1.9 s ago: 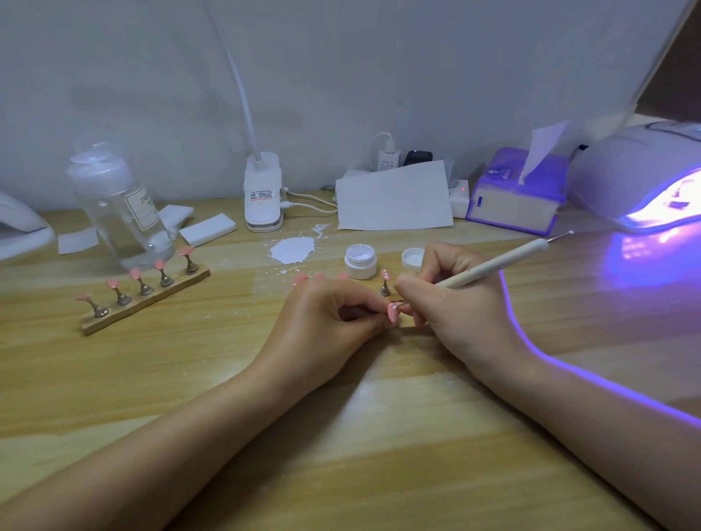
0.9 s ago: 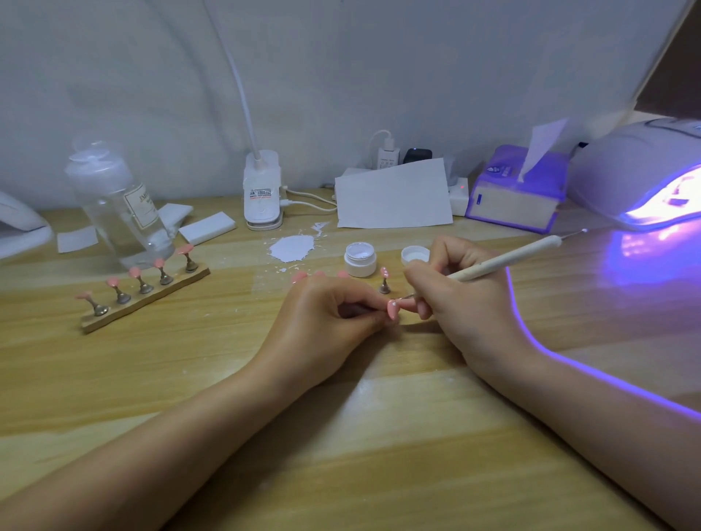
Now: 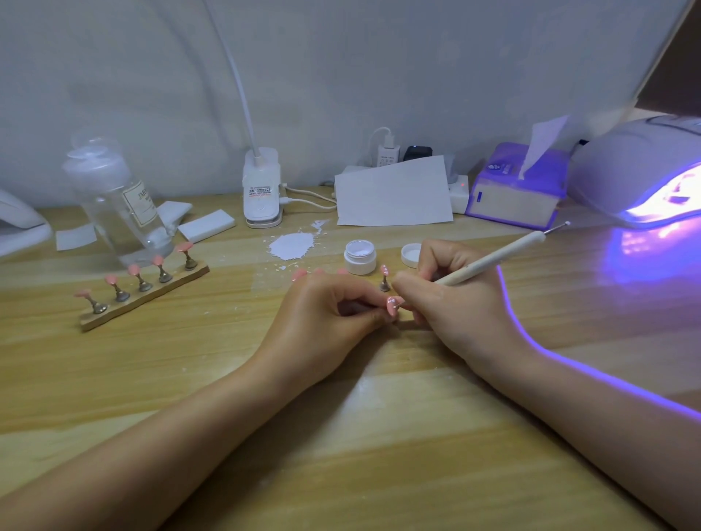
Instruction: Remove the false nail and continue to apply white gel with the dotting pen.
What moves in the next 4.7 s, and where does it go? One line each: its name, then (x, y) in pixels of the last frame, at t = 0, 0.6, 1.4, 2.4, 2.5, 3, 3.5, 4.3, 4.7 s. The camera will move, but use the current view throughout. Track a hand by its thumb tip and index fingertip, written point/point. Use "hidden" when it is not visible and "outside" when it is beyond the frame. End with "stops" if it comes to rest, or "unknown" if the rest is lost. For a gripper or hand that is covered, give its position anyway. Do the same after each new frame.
white dotting pen: (483, 263) (483, 263) (485, 262) (484, 262) (485, 263) (498, 261) (484, 264) stops
right hand: (388, 278)/(422, 290) (389, 279)/(424, 291) (391, 280)/(424, 290) (390, 277)/(426, 291) (390, 277)/(425, 291) (399, 261)/(436, 283) (388, 278)/(425, 292) stops

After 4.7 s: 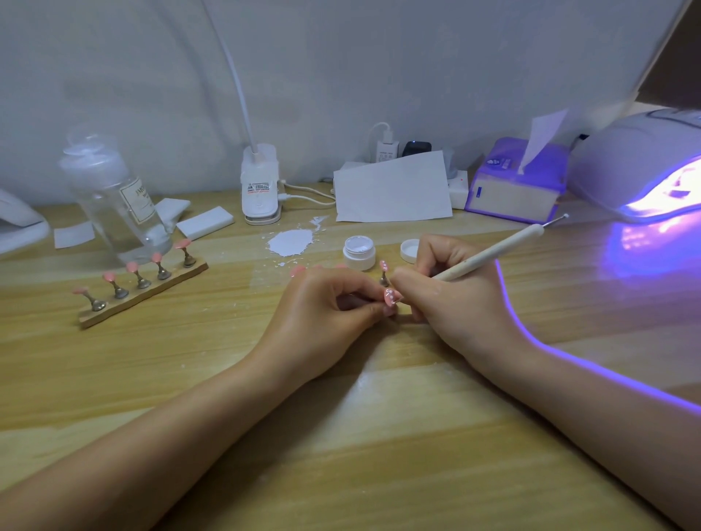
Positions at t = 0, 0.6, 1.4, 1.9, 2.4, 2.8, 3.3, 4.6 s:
white dotting pen: (482, 258) (499, 269) (487, 264) (484, 265) (484, 265) (484, 264) (482, 264) (492, 262)
left hand: (390, 308)/(403, 303) (400, 300)/(408, 292) (409, 302)/(415, 291) (401, 304)/(411, 298) (399, 305)/(409, 298) (400, 305)/(412, 298) (399, 306)/(411, 297) (401, 308)/(407, 293)
right hand: (387, 275)/(424, 286) (389, 249)/(423, 248) (387, 272)/(427, 279) (388, 278)/(427, 281) (385, 274)/(427, 284) (388, 275)/(428, 285) (387, 274)/(425, 285) (394, 265)/(438, 279)

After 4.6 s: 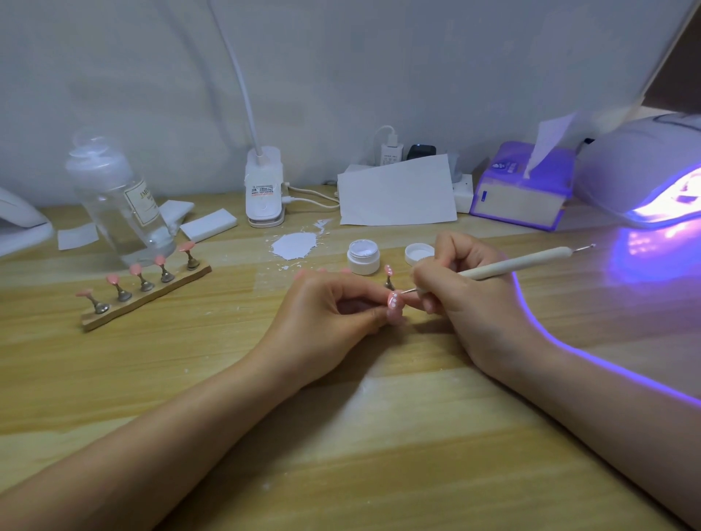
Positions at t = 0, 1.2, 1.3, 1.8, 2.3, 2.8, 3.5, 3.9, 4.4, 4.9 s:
white dotting pen: (499, 268) (504, 269) (514, 267) (472, 293) (466, 298) (462, 288) (439, 298) (437, 296) (466, 266) (471, 258)
pink false nail on metal holder: (393, 302) (393, 300) (397, 304) (384, 270) (386, 266) (387, 260) (371, 279) (373, 279) (372, 274) (372, 274)
pink false nail on metal holder: hidden hidden hidden hidden hidden (346, 275) (356, 282) (357, 280) (355, 275) (360, 284)
left hand: (406, 313)/(413, 298) (402, 309)/(410, 300) (401, 310)/(409, 306) (396, 289)/(405, 280) (393, 278)/(404, 268) (367, 303)/(355, 223) (362, 300)/(363, 248) (362, 304)/(362, 252) (370, 291)/(365, 252) (355, 283)/(358, 289)
right hand: (399, 270)/(445, 285) (404, 258)/(443, 281) (413, 231)/(446, 269) (379, 273)/(404, 252) (371, 274)/(400, 249) (375, 268)/(404, 248) (360, 290)/(377, 266) (362, 293)/(378, 269) (401, 237)/(410, 231) (416, 226)/(416, 233)

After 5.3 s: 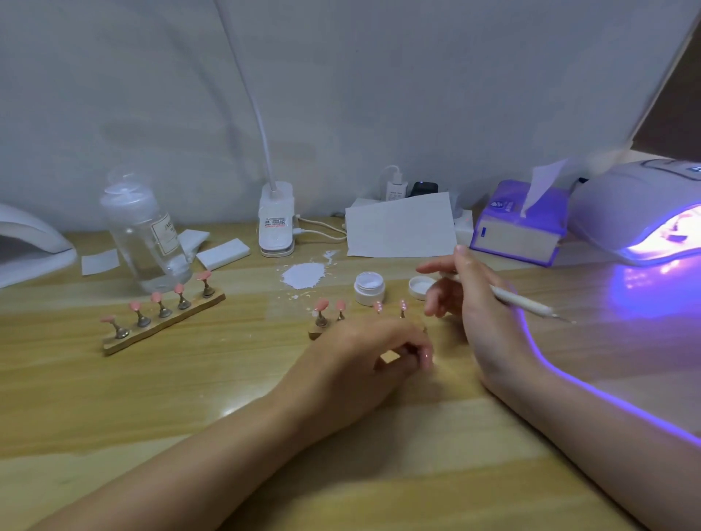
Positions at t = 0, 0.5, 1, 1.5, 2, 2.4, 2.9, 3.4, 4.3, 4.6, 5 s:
white dotting pen: (505, 296) (489, 256) (425, 252) (415, 255) (415, 254) (415, 254) (417, 254) (430, 250) (511, 309) (504, 304) (500, 302)
pink false nail on metal holder: (425, 357) (420, 346) (413, 340) (414, 339) (414, 340) (414, 339) (414, 339) (413, 337) (412, 341) stops
left hand: (421, 356)/(428, 360) (413, 353)/(420, 355) (410, 340)/(417, 350) (411, 341)/(423, 349) (413, 340)/(425, 349) (408, 341)/(423, 350) (411, 341)/(420, 352) (408, 338)/(419, 348) (407, 347)/(423, 346) (408, 344)/(432, 334) (416, 345)/(433, 347)
right hand: (458, 241)/(412, 269) (416, 221)/(430, 251) (368, 237)/(400, 264) (358, 245)/(392, 270) (361, 245)/(392, 271) (362, 244)/(392, 271) (368, 239)/(396, 270) (383, 222)/(406, 258) (415, 287)/(443, 312) (407, 291)/(450, 319) (412, 305)/(450, 319)

